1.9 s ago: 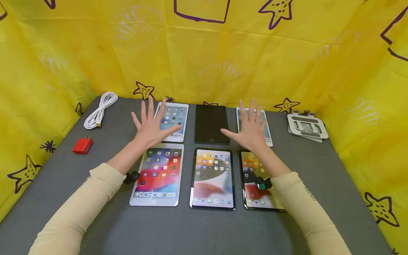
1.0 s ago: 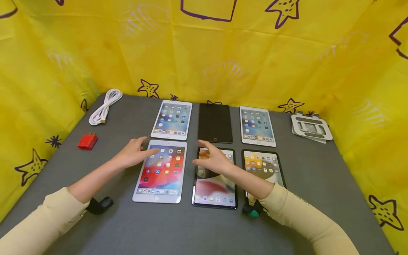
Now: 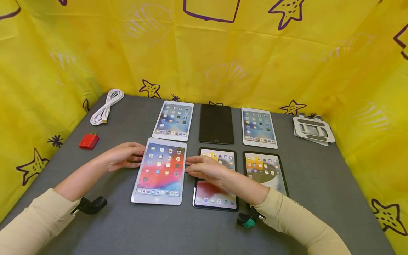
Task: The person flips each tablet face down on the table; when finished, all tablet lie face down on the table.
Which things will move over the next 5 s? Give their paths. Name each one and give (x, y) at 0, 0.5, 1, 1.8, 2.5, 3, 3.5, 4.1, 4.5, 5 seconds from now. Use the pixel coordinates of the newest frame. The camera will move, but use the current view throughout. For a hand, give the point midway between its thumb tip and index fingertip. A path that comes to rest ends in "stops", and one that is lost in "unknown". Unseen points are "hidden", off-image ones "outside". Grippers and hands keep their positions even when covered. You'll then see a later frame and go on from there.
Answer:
white-front gold tablet with red wallpaper: (160, 170) (158, 166) (165, 164) (170, 163) (175, 163) (176, 163) (170, 168) (161, 171) stops
left hand: (143, 149) (146, 140) (160, 140) (168, 144) (178, 192) (181, 194) (177, 197) (174, 204) stops
right hand: (183, 165) (175, 165) (172, 153) (169, 128) (175, 129) (179, 130) (181, 137) (180, 149) stops

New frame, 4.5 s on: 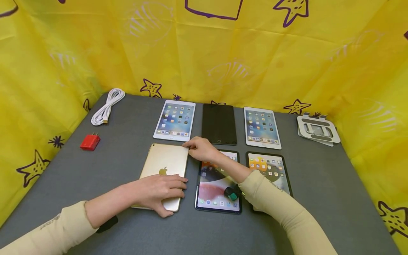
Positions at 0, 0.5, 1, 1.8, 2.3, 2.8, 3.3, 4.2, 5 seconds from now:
black-bezel silver tablet: (219, 179) (219, 179) (219, 179) (219, 179) (219, 179) (219, 179) (218, 178) (212, 173) (218, 173)
left hand: (175, 207) (177, 207) (196, 168) (197, 160) (197, 160) (194, 159) (195, 158) (204, 151) (216, 153)
right hand: (184, 149) (184, 149) (206, 139) (237, 161) (238, 164) (238, 165) (236, 165) (218, 167) (219, 135)

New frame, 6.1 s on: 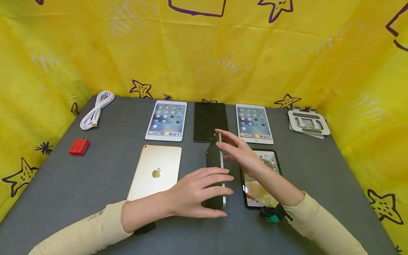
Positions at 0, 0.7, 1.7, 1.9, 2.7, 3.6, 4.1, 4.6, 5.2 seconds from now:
black-bezel champagne tablet: (263, 178) (263, 178) (263, 178) (263, 178) (263, 178) (263, 178) (263, 177) (263, 177) (256, 173)
left hand: (227, 207) (232, 208) (229, 211) (229, 211) (231, 209) (245, 181) (242, 173) (241, 170) (248, 160)
right hand: (214, 137) (224, 140) (223, 150) (223, 151) (223, 152) (266, 152) (277, 163) (276, 163) (256, 164)

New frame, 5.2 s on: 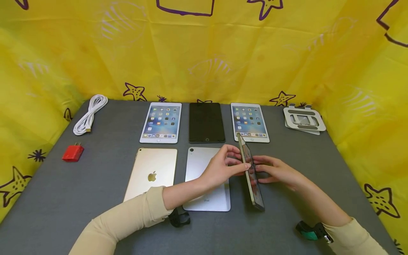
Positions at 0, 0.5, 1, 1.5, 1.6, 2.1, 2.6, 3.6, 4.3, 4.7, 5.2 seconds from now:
black-bezel champagne tablet: (251, 172) (254, 171) (258, 172) (260, 172) (261, 172) (264, 171) (267, 172) (266, 175) (261, 179) stops
left hand: (243, 160) (249, 157) (253, 162) (271, 196) (273, 198) (279, 198) (286, 200) (284, 205) (258, 207) (256, 207) (243, 192)
right hand: (253, 163) (249, 143) (244, 133) (249, 133) (251, 133) (257, 132) (266, 135) (272, 141) (270, 153) (267, 154) (250, 144)

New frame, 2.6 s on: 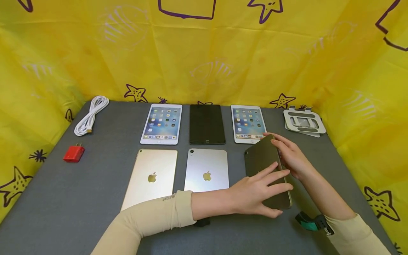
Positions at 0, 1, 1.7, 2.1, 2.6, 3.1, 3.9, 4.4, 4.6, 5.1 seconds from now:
black-bezel champagne tablet: (267, 174) (266, 177) (261, 181) stops
left hand: (286, 203) (284, 207) (257, 209) (256, 209) (243, 194) (198, 142) (135, 123) (135, 125) (134, 125) (137, 117)
right hand: (266, 137) (272, 143) (270, 155) (267, 156) (250, 146) (217, 137) (179, 135) (172, 136) (172, 137) (169, 139)

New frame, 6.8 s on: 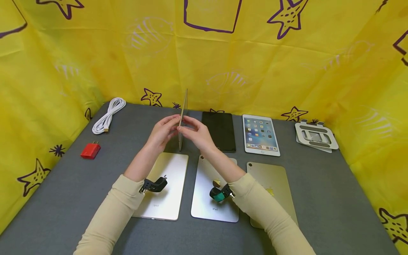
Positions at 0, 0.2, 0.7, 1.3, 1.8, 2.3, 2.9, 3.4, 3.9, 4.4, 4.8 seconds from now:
white-front gold tablet with blue wallpaper: (182, 119) (183, 119) (187, 120) (188, 121) (183, 124) (178, 127) stops
left hand: (177, 117) (177, 119) (179, 131) (176, 134) (166, 133) (160, 132) (164, 130) (187, 128) (199, 136) stops
right hand: (178, 123) (179, 122) (185, 122) (192, 124) (192, 135) (189, 141) (194, 140) (220, 134) (233, 139) (234, 143) (232, 144)

